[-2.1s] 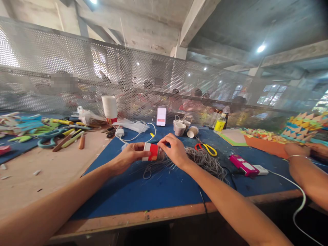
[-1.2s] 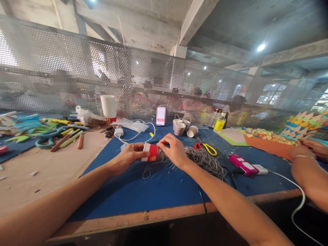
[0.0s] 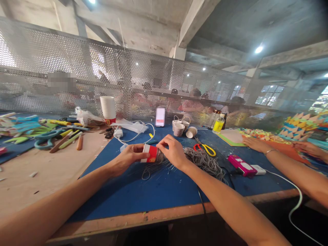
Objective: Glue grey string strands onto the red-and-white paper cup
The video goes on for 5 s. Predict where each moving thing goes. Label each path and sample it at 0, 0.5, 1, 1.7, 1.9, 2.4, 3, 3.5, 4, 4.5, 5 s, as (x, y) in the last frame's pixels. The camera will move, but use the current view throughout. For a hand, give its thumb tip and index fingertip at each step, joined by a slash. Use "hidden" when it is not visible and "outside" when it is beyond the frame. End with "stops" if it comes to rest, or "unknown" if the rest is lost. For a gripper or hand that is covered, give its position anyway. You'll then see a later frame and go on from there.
red-and-white paper cup: (152, 154) (152, 154) (152, 154) (152, 153) (152, 151) (150, 148) (147, 147) (143, 142) stops
blue hot glue gun: (166, 144) (166, 144) (166, 144) (166, 144) (166, 144) (166, 144) (166, 144) (166, 144) (167, 141) (168, 132) (165, 136)
left hand: (152, 155)/(154, 152) (152, 155)/(153, 152) (152, 155)/(154, 151) (152, 155)/(154, 150) (151, 153)/(153, 149) (148, 146)/(151, 145) (146, 143)/(149, 144) (142, 139)/(143, 141) stops
right hand: (158, 144)/(159, 148) (158, 144)/(159, 148) (158, 144)/(159, 148) (158, 144)/(158, 147) (161, 139)/(158, 143) (158, 142)/(157, 143) (158, 144)/(157, 145) (165, 140)/(164, 143) (170, 146)/(172, 142) (170, 136)/(170, 134) (160, 140)/(162, 143)

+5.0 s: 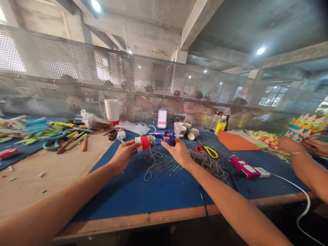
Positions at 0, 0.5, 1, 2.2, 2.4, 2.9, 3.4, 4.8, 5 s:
blue hot glue gun: (167, 137) (163, 141) stops
right hand: (162, 142)/(164, 145) (158, 146)/(161, 147) (158, 147)/(162, 147) (159, 147)/(164, 147) (159, 147)/(164, 147) (158, 148)/(163, 147) (158, 148)/(163, 147) (160, 146)/(165, 146) (160, 146)/(165, 146)

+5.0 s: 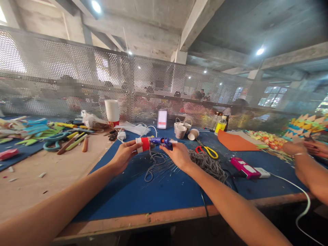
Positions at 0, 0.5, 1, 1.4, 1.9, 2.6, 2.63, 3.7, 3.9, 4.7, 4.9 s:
red-and-white paper cup: (145, 144) (146, 144) (146, 143) (146, 142) (147, 143) (152, 153) stops
blue hot glue gun: (165, 142) (170, 137) (172, 140) (169, 142) (171, 142) hidden hidden hidden hidden hidden hidden
left hand: (145, 143)/(147, 142) (146, 142)/(147, 142) (146, 145)/(146, 142) (146, 144)/(147, 141) (148, 145)/(149, 141) (154, 152)/(156, 150) (154, 153)/(156, 150) stops
right hand: (160, 147)/(166, 147) (164, 140)/(166, 139) (176, 146)/(176, 139) (169, 144)/(168, 141) (155, 153)/(155, 153) (158, 146)/(158, 148) (158, 146)/(158, 148) stops

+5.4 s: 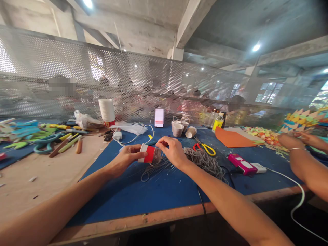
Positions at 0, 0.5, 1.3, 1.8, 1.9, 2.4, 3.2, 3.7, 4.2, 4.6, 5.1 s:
red-and-white paper cup: (149, 154) (149, 154) (149, 155) (149, 156) (149, 156) (149, 156) (149, 157) (149, 157) (149, 150) (147, 149) (147, 146)
left hand: (149, 154)/(152, 151) (150, 154)/(153, 152) (150, 155)/(153, 152) (151, 156)/(154, 153) (151, 155)/(154, 154) (150, 156)/(154, 153) (151, 157)/(154, 154) (151, 156)/(154, 154) (147, 150)/(150, 148) (145, 145)/(149, 146) (143, 145)/(145, 145)
right hand: (156, 143)/(157, 147) (156, 144)/(157, 147) (156, 145)/(157, 148) (156, 146)/(157, 149) (156, 146)/(157, 149) (156, 147)/(157, 150) (156, 148)/(156, 151) (156, 148)/(157, 150) (158, 139)/(158, 148) (155, 144)/(156, 145) (157, 151)/(153, 138)

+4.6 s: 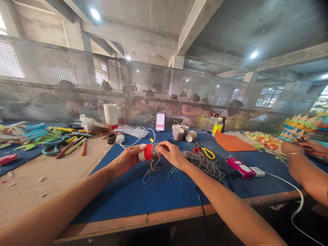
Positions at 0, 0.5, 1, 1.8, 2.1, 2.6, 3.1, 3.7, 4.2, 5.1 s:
red-and-white paper cup: (149, 152) (149, 149) (149, 147) (147, 146) (147, 145) (146, 146) (146, 147) (144, 146) stops
blue hot glue gun: hidden (164, 144) (164, 144) (164, 144) (164, 144) (167, 144) (167, 143) (166, 135) (164, 138) (161, 143)
left hand: (147, 148)/(150, 149) (145, 147)/(146, 148) (146, 148)/(146, 148) (145, 146)/(145, 146) (144, 145)/(144, 145) (144, 147)/(144, 145) (143, 147)/(144, 145) (142, 145)/(141, 144) stops
right hand: (157, 147)/(157, 148) (158, 153)/(154, 141) (159, 151)/(157, 142) (159, 151)/(158, 150) (157, 153)/(158, 154) (171, 147)/(172, 146) (172, 147)/(174, 145) (162, 141)/(163, 144) (160, 145)/(160, 148) (157, 148)/(161, 151)

